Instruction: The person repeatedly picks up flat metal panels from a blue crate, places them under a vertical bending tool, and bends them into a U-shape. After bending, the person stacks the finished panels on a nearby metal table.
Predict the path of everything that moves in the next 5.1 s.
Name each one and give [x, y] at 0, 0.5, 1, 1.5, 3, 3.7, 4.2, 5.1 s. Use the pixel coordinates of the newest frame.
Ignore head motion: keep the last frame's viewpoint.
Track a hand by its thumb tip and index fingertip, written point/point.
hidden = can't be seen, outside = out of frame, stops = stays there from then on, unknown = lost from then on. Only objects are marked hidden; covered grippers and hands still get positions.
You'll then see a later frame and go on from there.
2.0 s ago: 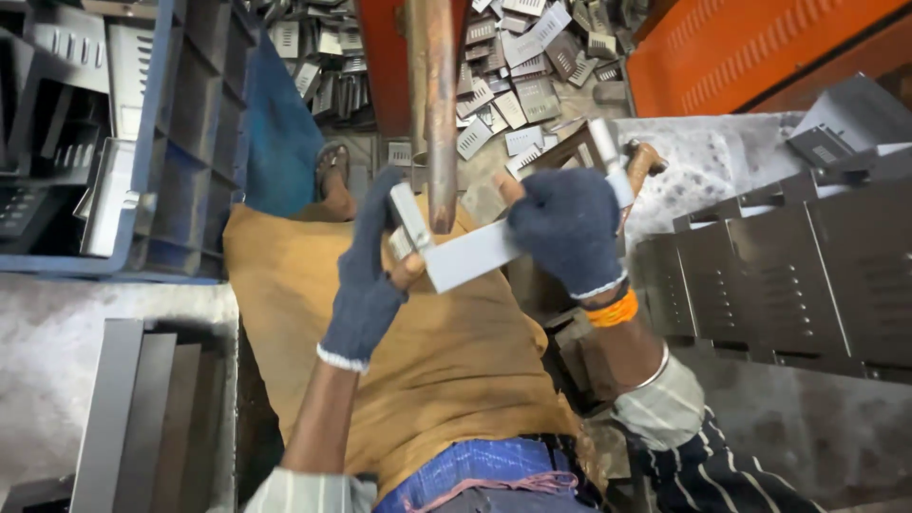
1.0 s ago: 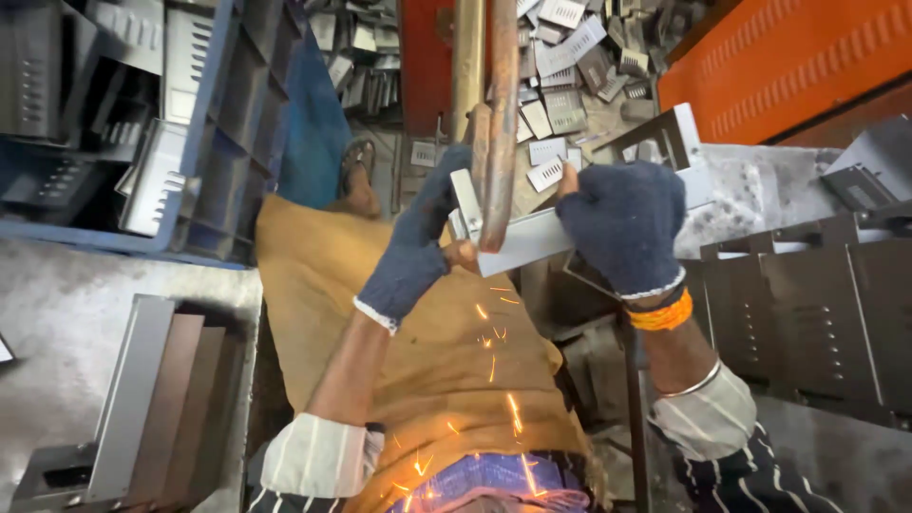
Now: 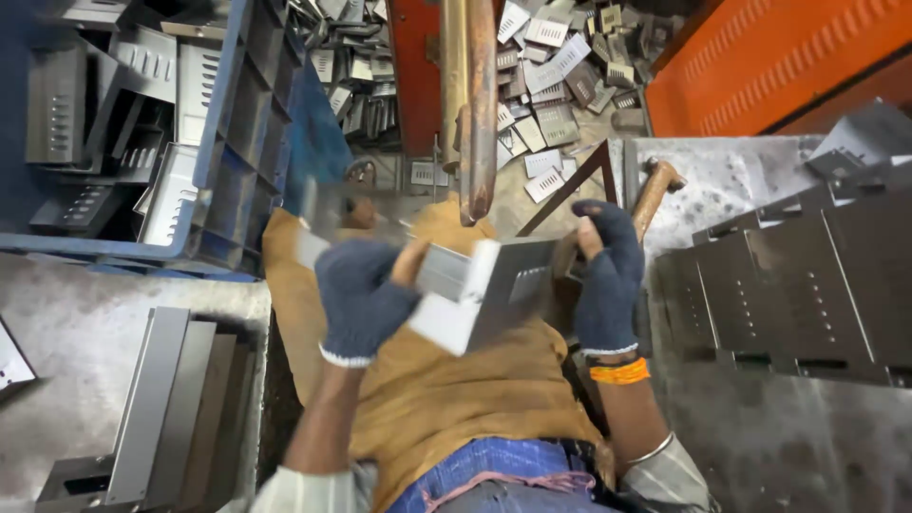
grey louvered metal enclosure: [435, 278] [373, 183] [377, 178] [403, 169] outside outside outside outside
stack of grey louvered enclosures: [784, 292] [784, 292] [784, 292] [784, 292] [784, 292] [784, 292] [793, 297] [888, 261]
left hand: [419, 240]/[394, 278] [449, 175]/[402, 189] [450, 173]/[412, 182] [458, 157]/[431, 160] [727, 377]/[739, 349] [656, 315]/[661, 289] [690, 283]/[688, 287] [759, 276]/[749, 260]
right hand: [574, 236]/[572, 214] [473, 236]/[500, 164] [472, 240]/[501, 170] [528, 191]/[517, 154] outside [663, 339]/[683, 346] [661, 331]/[675, 337] [698, 301]/[734, 293]

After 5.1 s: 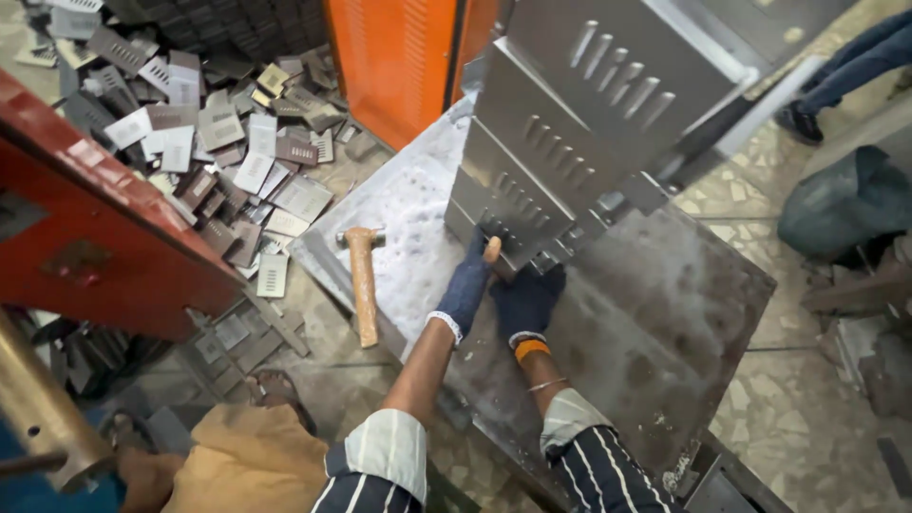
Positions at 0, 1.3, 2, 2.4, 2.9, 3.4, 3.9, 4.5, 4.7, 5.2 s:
grey louvered metal enclosure: [648, 71] [641, 34] [657, 27] outside hidden hidden hidden hidden hidden hidden
stack of grey louvered enclosures: [542, 178] [552, 168] [548, 177] outside stops
left hand: [498, 241]/[490, 221] [446, 328]/[438, 307] [431, 335]/[426, 312] [325, 389]/[339, 369] outside outside outside outside outside outside
right hand: [494, 279]/[512, 248] [491, 243]/[544, 219] [495, 255]/[530, 233] [401, 331]/[413, 323] outside outside outside outside outside [112, 430]/[116, 378]

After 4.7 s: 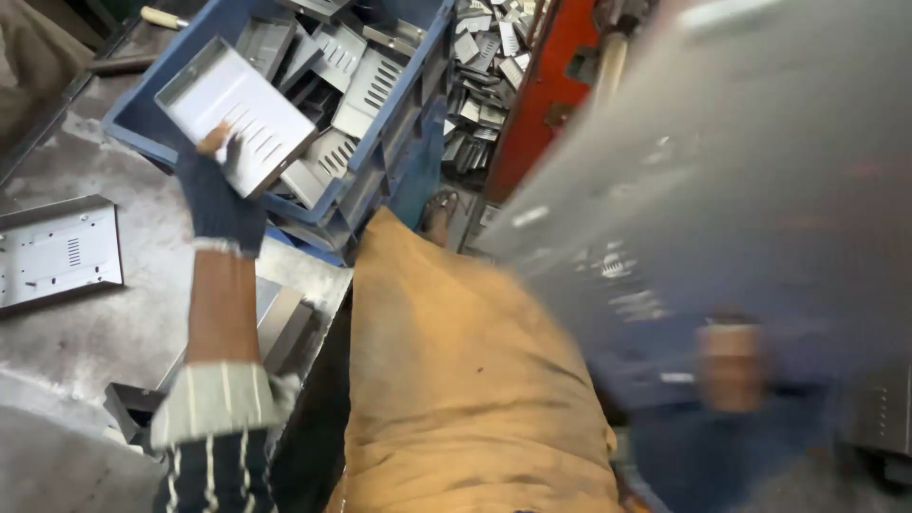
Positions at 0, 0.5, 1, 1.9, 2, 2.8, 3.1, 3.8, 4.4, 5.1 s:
perforated bent metal chassis: [712, 214] [750, 277] [702, 266] [706, 275] [700, 277] [690, 244] [712, 215] [712, 217] [701, 216] [711, 223]
small louvered metal end panel: [237, 117] [462, 273] [524, 302] [556, 297] [561, 295] [547, 256] [569, 217] [571, 212] [562, 209] [568, 215]
left hand: [314, 156]/[323, 161] [448, 284]/[487, 282] [510, 260]/[551, 273] [543, 248]/[575, 252] [548, 246]/[574, 254] [584, 317]/[546, 233] [608, 278]/[554, 190] [610, 271]/[565, 196] [601, 271]/[557, 196] [605, 278]/[558, 201]
right hand: [553, 376]/[593, 357] [769, 319]/[755, 284] [677, 326]/[678, 303] [678, 329]/[684, 303] [677, 333]/[685, 309] [670, 312]/[671, 277] [687, 271]/[689, 239] [691, 271]/[691, 237] [654, 273]/[674, 249] [669, 276]/[679, 254]

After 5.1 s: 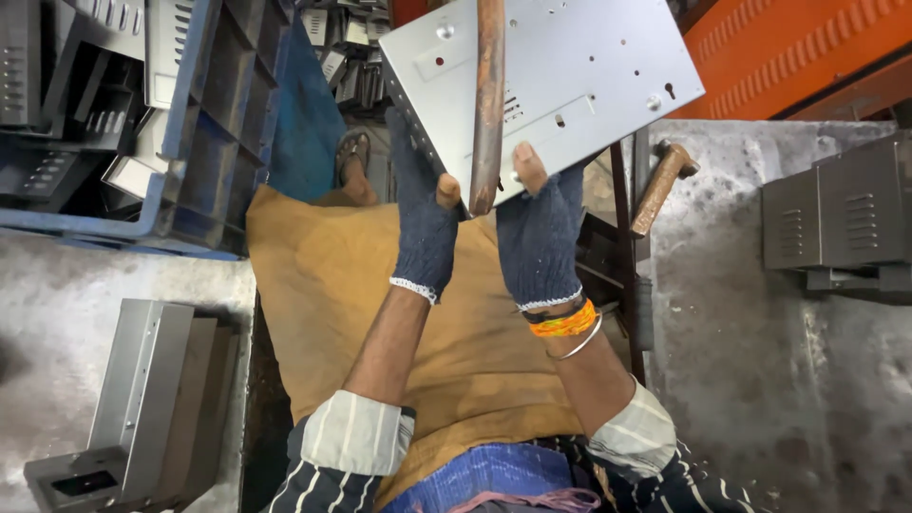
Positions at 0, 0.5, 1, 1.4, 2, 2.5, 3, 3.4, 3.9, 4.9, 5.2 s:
perforated bent metal chassis: [542, 78] [547, 84] [549, 152] [532, 145] [555, 144] [546, 136] [549, 100] [548, 95] [546, 74] [505, 87] [476, 103]
small louvered metal end panel: [416, 125] [424, 144] [456, 202] [482, 250] [488, 251] [494, 253] [514, 227] [521, 231] hidden hidden [464, 241]
left hand: [452, 183]/[394, 112] [387, 154]/[406, 105] [256, 185]/[296, 145] [399, 212]/[407, 170] [282, 172]/[281, 122] [428, 200]/[434, 149] [435, 192]/[453, 151] [429, 202]/[451, 162] [503, 212]/[454, 136] [430, 241]/[403, 166] [398, 240]/[379, 177]
right hand: [527, 155]/[535, 127] [531, 168]/[547, 125] [590, 201]/[568, 168] [597, 170]/[569, 149] [579, 198]/[568, 160] [597, 176]/[578, 147] [602, 141]/[586, 119] [594, 141]/[580, 120] [610, 98]/[590, 85] [561, 120]/[541, 94] [542, 119]/[520, 92]

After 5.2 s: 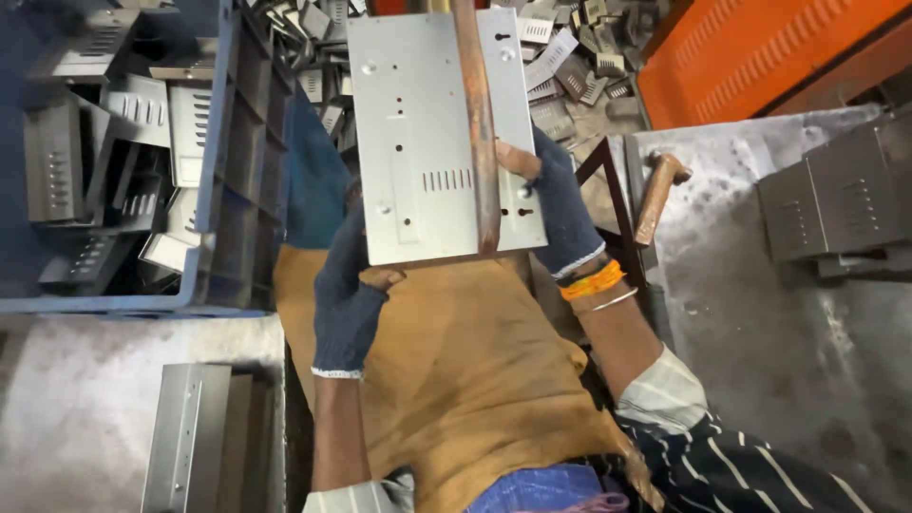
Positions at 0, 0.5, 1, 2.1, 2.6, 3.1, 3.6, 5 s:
perforated bent metal chassis: [445, 135] [474, 130] [505, 218] [532, 270] [523, 278] [526, 246] [541, 232] [510, 265]
small louvered metal end panel: [449, 262] [468, 250] [478, 295] hidden hidden hidden hidden hidden
wooden-handled hammer: [657, 197] [657, 197] [657, 197] [671, 309] [647, 287] [625, 328] [604, 379] [655, 177]
left hand: [390, 267]/[367, 211] [426, 243]/[395, 206] [494, 284]/[482, 273] [524, 248]/[524, 265] [511, 249]/[523, 253] [535, 257]/[529, 232] [548, 248]/[540, 230] [503, 271]/[503, 278]
right hand: [502, 144]/[483, 121] [536, 150]/[511, 139] [543, 237]/[518, 246] [680, 265]/[673, 256] [649, 241]/[631, 237] [609, 279]/[595, 279] [586, 317]/[577, 322] [629, 216]/[632, 206]

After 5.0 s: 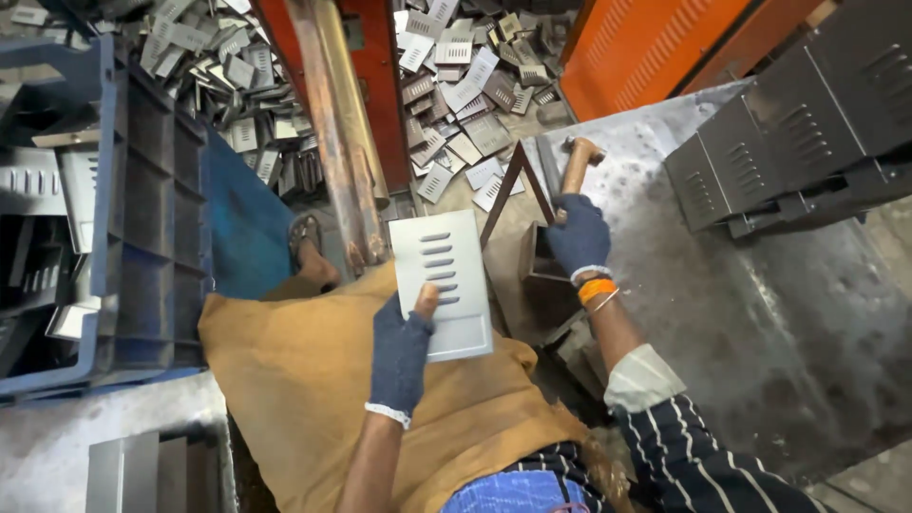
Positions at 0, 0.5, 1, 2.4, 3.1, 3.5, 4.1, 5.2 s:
perforated bent metal chassis: [440, 282] [457, 287] [448, 199] [458, 181] [456, 171] [445, 188] [377, 311] [268, 212]
small louvered metal end panel: hidden [385, 321] [356, 241] [354, 220] [355, 214] [344, 245] hidden [403, 200]
left hand: [432, 289]/[438, 295] [356, 300]/[359, 280] [361, 238]/[327, 185] [365, 237]/[330, 160] [378, 231]/[348, 169] [336, 221]/[348, 195] [293, 323]/[308, 343] [342, 190]/[313, 207]
right hand: [558, 214]/[560, 204] [432, 258]/[464, 274] [398, 187]/[431, 210] [406, 181]/[432, 193] [398, 173]/[426, 188] [398, 194]/[422, 201] [481, 276]/[469, 266] [393, 252]/[399, 173]

